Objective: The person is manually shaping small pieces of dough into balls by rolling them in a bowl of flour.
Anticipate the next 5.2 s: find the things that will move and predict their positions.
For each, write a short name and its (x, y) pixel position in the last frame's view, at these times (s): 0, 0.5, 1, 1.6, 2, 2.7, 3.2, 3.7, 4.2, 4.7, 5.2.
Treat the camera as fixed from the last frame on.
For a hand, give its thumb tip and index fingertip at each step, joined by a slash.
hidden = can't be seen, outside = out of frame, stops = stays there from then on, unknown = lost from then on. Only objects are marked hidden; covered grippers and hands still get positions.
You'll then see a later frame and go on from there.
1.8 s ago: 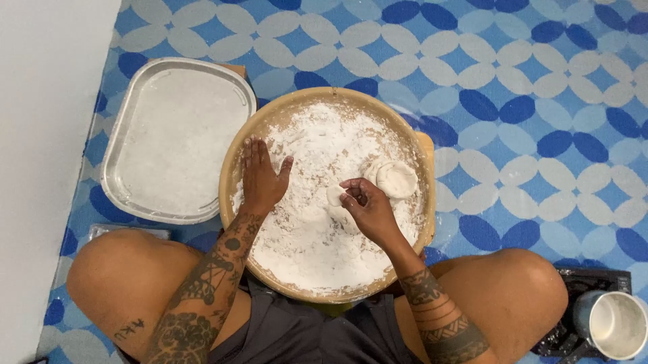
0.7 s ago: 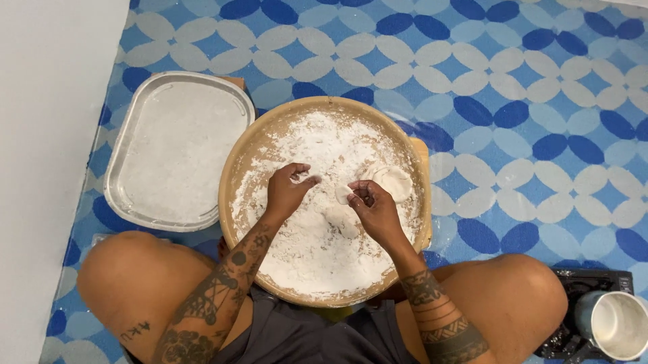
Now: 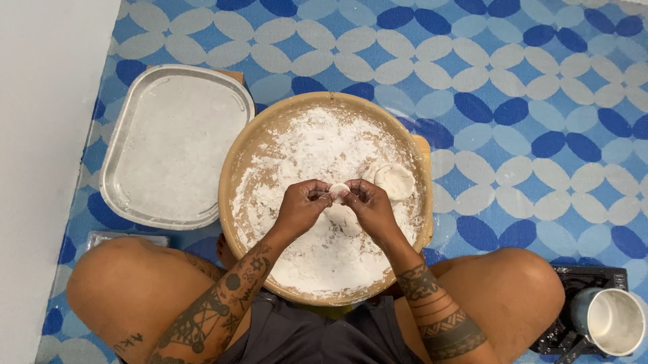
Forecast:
small round dough disc: (338, 190) (338, 188) (338, 194) (289, 174) (254, 165) stops
floury dough lump: (344, 219) (344, 219) (344, 219) (344, 219) (335, 214) (335, 201) (344, 197) (347, 224) (352, 231) stops
small dough piece: hidden hidden hidden hidden hidden hidden hidden (302, 174) (330, 190) (343, 185) (342, 176)
left hand: (333, 197)/(335, 190) (337, 196)/(334, 192) (336, 194)/(336, 189) (295, 178)/(295, 170) (252, 167)/(246, 155) (336, 208)/(334, 190) (336, 201)/(337, 191) (312, 179)/(306, 172) (334, 198)/(326, 187) (343, 196)/(340, 176) (334, 184)/(337, 172)
right hand: (342, 192)/(342, 187) (340, 194)/(342, 188) (335, 199)/(335, 196) (331, 217)/(336, 200) (340, 232)/(346, 212) (335, 200)/(328, 198) (341, 200)/(343, 199) (346, 227)/(345, 218) (340, 194)/(341, 183) (350, 184)/(347, 184) (346, 181)/(353, 167)

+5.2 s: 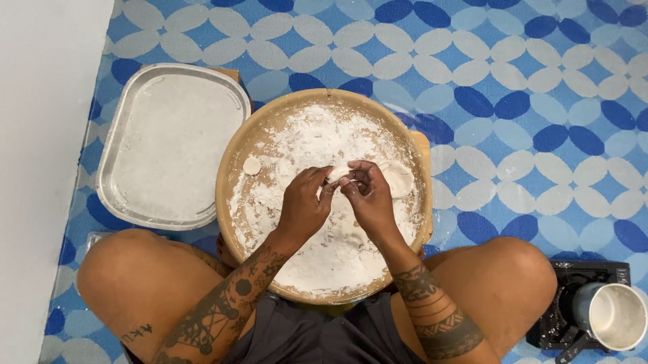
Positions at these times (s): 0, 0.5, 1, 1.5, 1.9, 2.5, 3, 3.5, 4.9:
floury dough lump: (349, 230) (349, 230) (349, 230) (349, 230) (349, 230) (349, 230) (349, 230) (349, 230) (339, 201)
small dough piece: (339, 175) (339, 172) (341, 182) (345, 180) (341, 190) (343, 193) (342, 182) (342, 196) (325, 200)
left hand: (331, 183)/(334, 171) (337, 182)/(327, 166) (339, 187)/(337, 178) (341, 201)/(341, 173) (334, 199)/(342, 188) (341, 200)/(344, 184) (339, 191)/(338, 182) (337, 201)/(331, 197) (338, 208)/(337, 194)
right hand: (343, 180)/(350, 166) (345, 179)/(345, 167) (343, 182)/(339, 180) (350, 180)/(350, 174) (342, 189)/(346, 187) (357, 182)/(345, 188) (345, 183)/(346, 179) (348, 190)/(341, 190) (335, 211)/(337, 187)

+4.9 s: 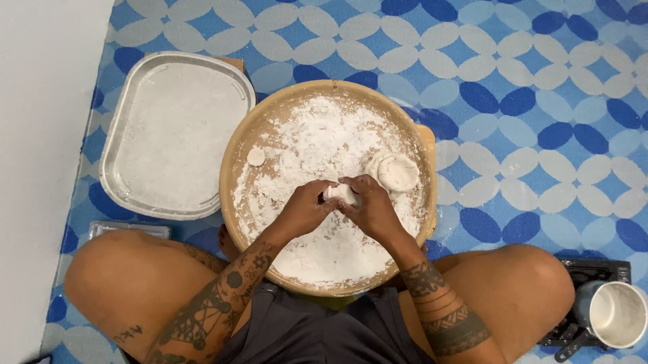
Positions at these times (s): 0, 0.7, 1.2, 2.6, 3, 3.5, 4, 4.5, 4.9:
floury dough lump: (344, 193) (348, 191) (341, 195) hidden hidden (354, 211) stops
small dough piece: (330, 192) (326, 184) (319, 178) (337, 181) (335, 183) (341, 187) (348, 189) (335, 184) (340, 185)
left hand: (343, 200)/(341, 187) (332, 188)/(331, 189) (327, 183)/(327, 185) (340, 190)/(334, 171) (339, 190)/(333, 177) (347, 198)/(344, 185) (345, 192)/(345, 185) (330, 171)/(330, 166) (343, 183)/(342, 175)
right hand: (340, 204)/(342, 180) (340, 198)/(340, 184) (332, 204)/(334, 190) (337, 189)/(346, 180) (337, 191)/(342, 181) (344, 186)/(343, 181) (349, 191)/(345, 187) (343, 193)/(341, 176) (347, 187)/(346, 177)

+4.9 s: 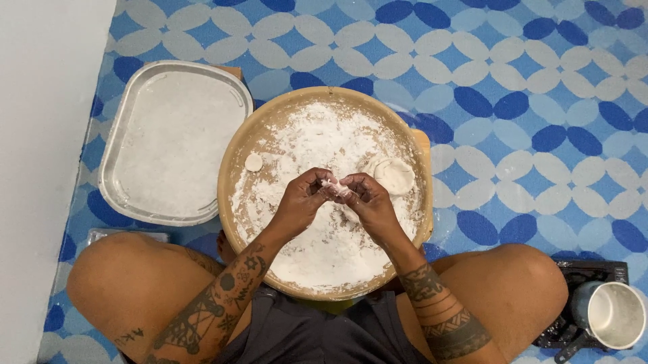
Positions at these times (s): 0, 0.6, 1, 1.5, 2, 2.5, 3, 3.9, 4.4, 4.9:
left hand: (339, 187)/(338, 179) (342, 195)/(336, 177) (344, 200)/(343, 184) (334, 185)/(336, 183) (336, 188)/(338, 192) (338, 191)/(334, 185) (347, 200)/(343, 174) (339, 197)/(336, 182) (343, 198)/(332, 170) (334, 187)/(332, 176)
right hand: (343, 190)/(342, 181) (351, 186)/(349, 180) (348, 191)/(346, 193) (340, 193)/(342, 183) (350, 189)/(341, 188) (349, 182)/(343, 184) (355, 178)/(353, 179) (350, 184)/(344, 186) (350, 183)/(347, 185) (345, 186)/(345, 181)

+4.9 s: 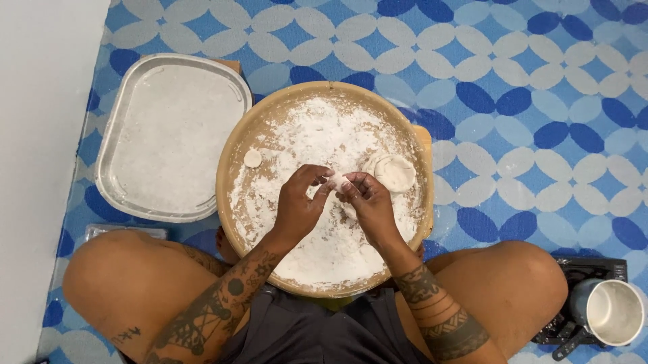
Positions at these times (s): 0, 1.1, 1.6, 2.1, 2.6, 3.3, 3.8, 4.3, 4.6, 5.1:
left hand: (333, 184)/(332, 172) (335, 196)/(335, 186) (337, 186)/(324, 182) (339, 197)/(334, 177) (334, 188)/(338, 179) (332, 187)/(328, 165) (337, 189)/(337, 165) (333, 191)/(334, 173) (337, 193)/(340, 170) (337, 191)/(337, 175)
right hand: (345, 182)/(345, 177) (340, 191)/(343, 183) (348, 185)/(341, 182) (352, 183)/(345, 186) (342, 188)/(345, 173) (336, 185)/(339, 182) (346, 179)/(355, 161) (342, 188)/(342, 171) (343, 189)/(352, 157) (342, 191)/(345, 174)

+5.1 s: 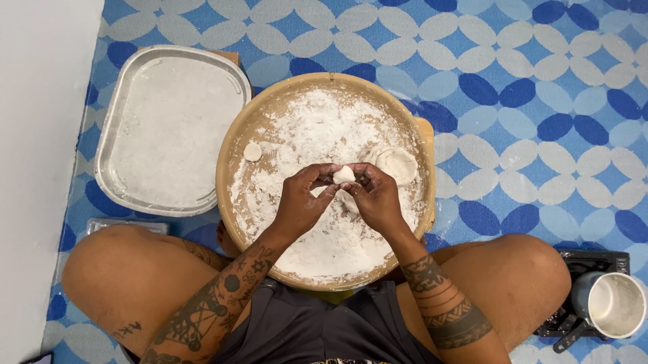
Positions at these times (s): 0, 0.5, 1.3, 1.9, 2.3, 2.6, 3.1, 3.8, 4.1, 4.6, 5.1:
left hand: (338, 185)/(338, 169) (340, 180)/(337, 167) (334, 176)/(333, 161) (331, 173)/(330, 172) (330, 174)/(325, 167) (331, 173)/(324, 166) (334, 177)/(332, 172) (336, 179)/(336, 175) (335, 180)/(333, 174) (328, 172)/(327, 159) (333, 174)/(325, 163)
right hand: (344, 185)/(346, 168) (344, 177)/(347, 167) (343, 175)/(343, 168) (349, 173)/(356, 161) (338, 180)/(342, 165) (342, 179)/(351, 167) (340, 179)/(350, 168) (343, 178)/(347, 166) stops

